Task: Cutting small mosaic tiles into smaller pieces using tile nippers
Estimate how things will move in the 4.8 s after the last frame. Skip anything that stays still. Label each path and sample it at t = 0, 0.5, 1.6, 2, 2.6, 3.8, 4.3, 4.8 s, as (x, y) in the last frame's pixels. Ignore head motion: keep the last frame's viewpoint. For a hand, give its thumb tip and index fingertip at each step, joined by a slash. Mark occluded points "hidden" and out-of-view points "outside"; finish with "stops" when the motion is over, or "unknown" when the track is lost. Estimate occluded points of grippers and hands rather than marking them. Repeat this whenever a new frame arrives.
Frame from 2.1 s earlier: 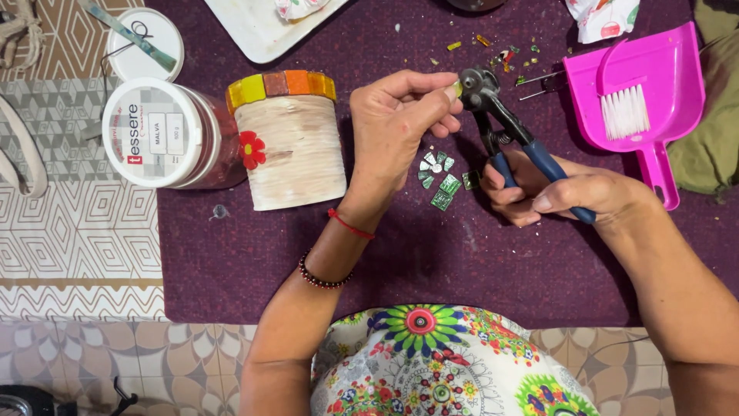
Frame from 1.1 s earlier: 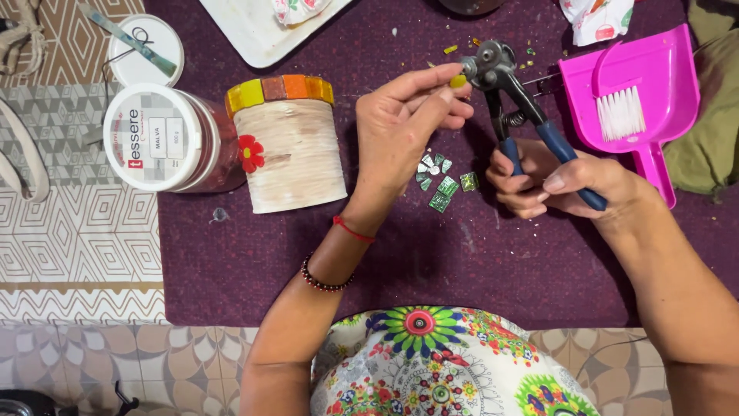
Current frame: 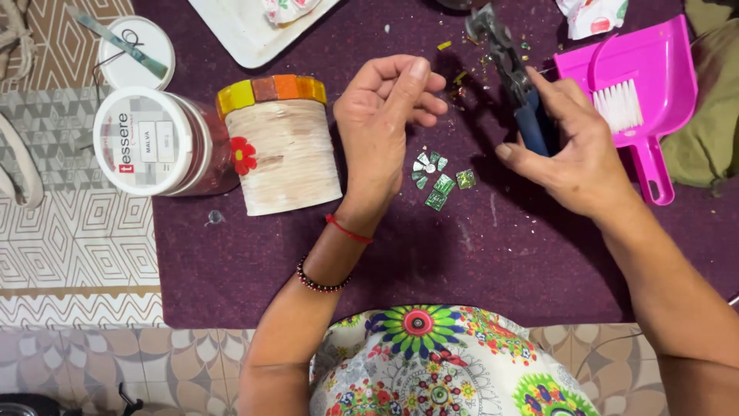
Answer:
blue-handled tile nippers: (515, 79) (491, 78) (493, 84) stops
small round yellow tile: (447, 68) (447, 70) (415, 179) (414, 179) (430, 175) (433, 168) stops
left hand: (424, 63)/(423, 64) (451, 81)/(449, 58) (413, 188)/(412, 175) (412, 186)/(410, 174) (427, 180)/(427, 173) (406, 164)/(412, 130) (408, 159)/(411, 130) (413, 160)/(411, 132)
right hand: (504, 148)/(528, 65) (486, 142)/(511, 75) (426, 166)/(435, 162) (427, 165)/(436, 163) (456, 139)/(467, 140) (474, 104)/(492, 110) (543, 38)/(563, 49) (452, 157)/(448, 147)

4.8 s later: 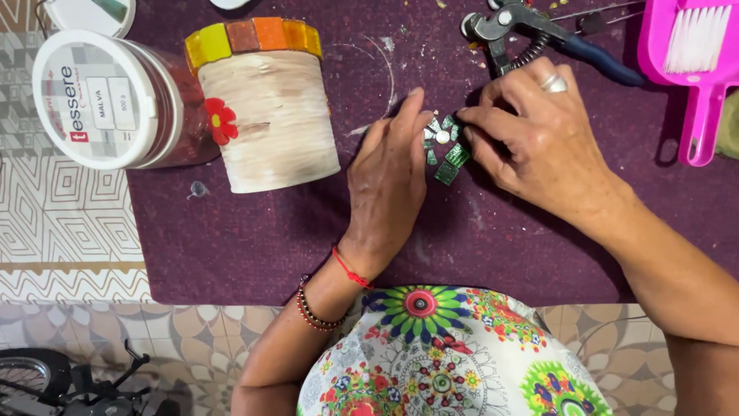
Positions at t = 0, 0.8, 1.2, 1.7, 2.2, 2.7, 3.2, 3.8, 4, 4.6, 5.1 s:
left hand: (421, 129)/(420, 95) (431, 131)/(447, 78) (443, 117)/(454, 78) (425, 112)/(439, 70) (414, 121)/(432, 79) (421, 120)/(427, 91) (414, 161)/(417, 127) (414, 148)/(420, 115) (412, 149)/(418, 116) (414, 156)/(412, 112) (412, 155)/(416, 119)
right hand: (466, 126)/(462, 113) (456, 133)/(456, 121) (460, 121)/(457, 117) (461, 125)/(458, 115) (455, 123)/(453, 112) (452, 123)/(454, 112) (458, 142)/(463, 139) (464, 146)/(456, 141) (470, 122)/(464, 109) (473, 125)/(442, 113) (478, 123)/(455, 108)

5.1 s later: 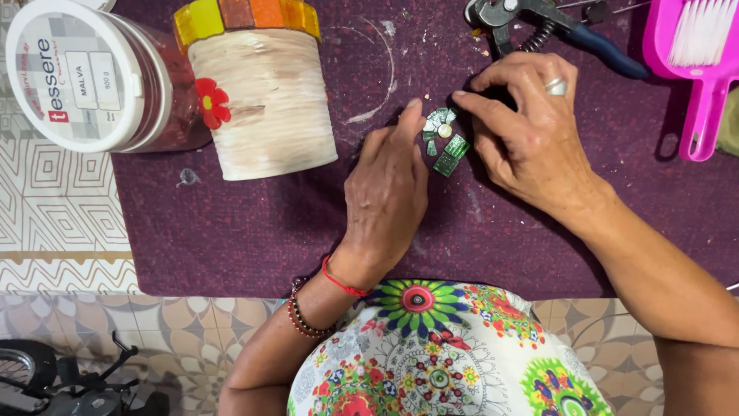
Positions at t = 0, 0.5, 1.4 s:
right hand: (480, 113)/(458, 96) (476, 116)/(462, 106) (458, 110)/(450, 97)

